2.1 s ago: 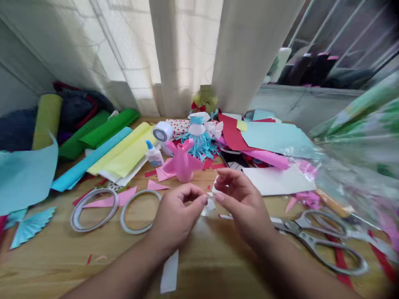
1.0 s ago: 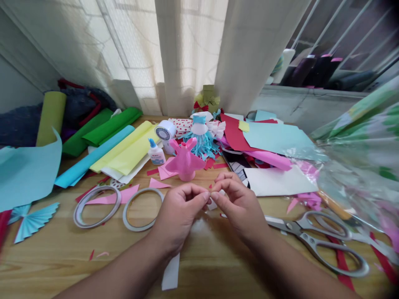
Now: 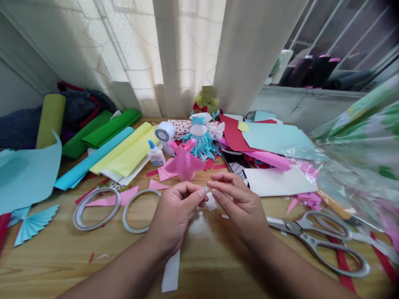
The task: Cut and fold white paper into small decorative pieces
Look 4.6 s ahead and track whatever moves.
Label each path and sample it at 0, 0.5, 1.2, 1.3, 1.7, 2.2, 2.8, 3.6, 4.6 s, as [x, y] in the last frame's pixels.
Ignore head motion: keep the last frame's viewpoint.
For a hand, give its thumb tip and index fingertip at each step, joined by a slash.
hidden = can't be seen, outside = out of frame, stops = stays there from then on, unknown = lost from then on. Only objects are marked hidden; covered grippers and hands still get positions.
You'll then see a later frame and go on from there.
left hand: [205, 190]/[206, 198] [208, 193]/[209, 197] [207, 196]/[212, 200] stops
right hand: [215, 193]/[206, 184] [215, 197]/[210, 196] [217, 195]/[212, 196] [217, 195]/[212, 196] [217, 194]/[212, 198] [215, 197]/[210, 199] [217, 196]/[211, 200] [213, 199]/[209, 200] [216, 195]/[217, 202]

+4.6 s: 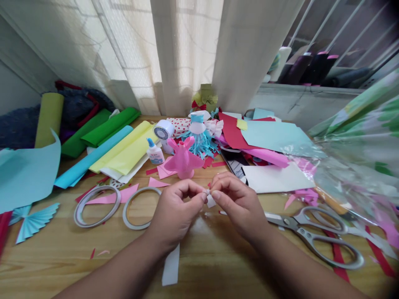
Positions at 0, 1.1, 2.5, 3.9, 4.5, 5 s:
tiny white paper scrap: [209, 196] [209, 194] [186, 238] [42, 254] hidden hidden
left hand: [207, 194]/[205, 199] [209, 188]/[207, 197] [180, 237]/[189, 229] [32, 260]/[52, 245] [156, 253]/[160, 252] [159, 242]/[162, 243]
right hand: [214, 191]/[215, 198] [213, 195]/[214, 188] [197, 232]/[191, 242] [213, 269]/[195, 270] [229, 260]/[219, 260] [215, 270]/[203, 263]

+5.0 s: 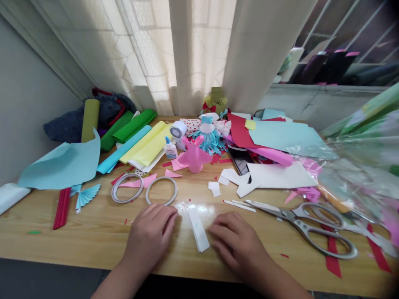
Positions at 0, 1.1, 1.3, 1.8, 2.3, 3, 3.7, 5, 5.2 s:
long white paper strip: [198, 228] [227, 184] [214, 197] [219, 202] [230, 229] [199, 234] [196, 204] [219, 183] [219, 183]
left hand: [175, 215]/[177, 217] [224, 189]/[221, 196] [220, 188]/[219, 193] [218, 222]/[209, 227] [209, 186]/[211, 188] [219, 221]/[212, 220] [218, 181]/[212, 184] [223, 188]/[219, 191] [223, 190]/[218, 193]
right hand: [217, 240]/[208, 233] [236, 182]/[236, 187] [227, 171]/[228, 177] [232, 174]/[232, 179] [222, 189]/[219, 184] [224, 177]/[226, 180] [221, 193]/[218, 177] [221, 190]/[219, 180] [223, 189]/[223, 181]

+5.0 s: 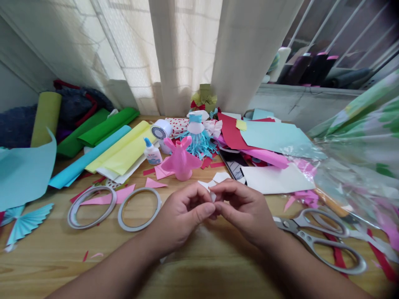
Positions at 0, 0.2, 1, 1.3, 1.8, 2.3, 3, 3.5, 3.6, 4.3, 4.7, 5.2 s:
long white paper strip: [211, 197] [211, 198] [211, 202] [211, 202] [210, 206] [208, 199] [206, 197] [209, 198] [209, 199] [209, 203] [209, 199] [211, 199]
left hand: [216, 205]/[211, 208] [216, 207]/[210, 211] [215, 206]/[211, 213] [214, 207]/[211, 213] [215, 201]/[210, 203] [212, 194]/[208, 207] [211, 194]/[214, 214] [217, 205]/[214, 215] [215, 201]/[213, 216] [212, 195]/[211, 216] [212, 194]/[212, 214] [216, 202]/[211, 210]
right hand: [214, 206]/[211, 193] [217, 205]/[216, 195] [217, 206]/[219, 201] [217, 203]/[219, 200] [217, 205]/[221, 198] [215, 209]/[216, 196] [214, 207]/[218, 200] [216, 199]/[219, 194] [215, 202]/[219, 196] [213, 202]/[217, 197] [215, 203]/[217, 197] [219, 203]/[220, 200]

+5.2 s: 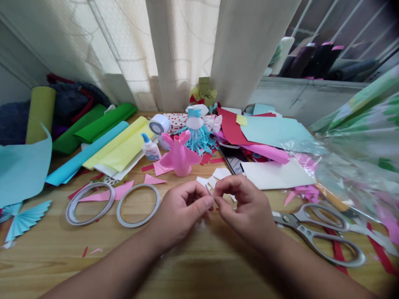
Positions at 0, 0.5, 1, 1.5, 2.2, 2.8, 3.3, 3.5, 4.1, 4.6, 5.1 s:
long white paper strip: [210, 194] [210, 197] [172, 241] [181, 224] [174, 231] [174, 234] [167, 243] [166, 244] [169, 242] [188, 207] [188, 207]
small white paper rectangle: hidden hidden [221, 187] [220, 183] [204, 196] [207, 192] [206, 210] [205, 210] [207, 196] [209, 196] [212, 195]
left hand: [215, 198]/[211, 206] [211, 201]/[210, 209] [206, 200]/[203, 205] [197, 192]/[200, 194] [210, 196]/[205, 202] [212, 195]/[208, 203] [211, 213]/[207, 215] [211, 213]/[207, 218] [211, 198]/[205, 206] [214, 209]/[211, 209] [212, 205]/[210, 211]
right hand: [219, 198]/[219, 195] [218, 201]/[215, 201] [227, 186]/[236, 178] [229, 185]/[236, 177] [218, 202]/[209, 201] [216, 202]/[206, 206] [218, 211]/[210, 213] [213, 215]/[207, 220] [215, 202]/[213, 207] [218, 200]/[217, 204] [219, 202]/[219, 203]

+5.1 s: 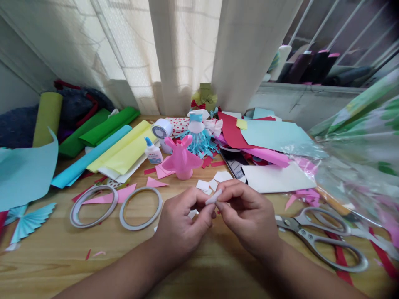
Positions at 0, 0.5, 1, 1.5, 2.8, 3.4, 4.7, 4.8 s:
small white paper rectangle: [213, 198] [210, 194] [211, 194] [212, 195] [212, 194] [211, 192] [212, 192] [210, 189]
left hand: [213, 207]/[212, 213] [210, 198]/[206, 206] [208, 205]/[208, 197] [210, 204]/[213, 199] [205, 200]/[208, 203] [207, 202]/[209, 202] [203, 199]/[206, 199] [202, 198]/[204, 198]
right hand: [220, 205]/[221, 205] [222, 205]/[220, 197] [218, 200]/[215, 200] [216, 200]/[216, 199] [217, 204]/[214, 195] [217, 198]/[214, 197] [222, 197]/[223, 198] [229, 195]/[229, 196]

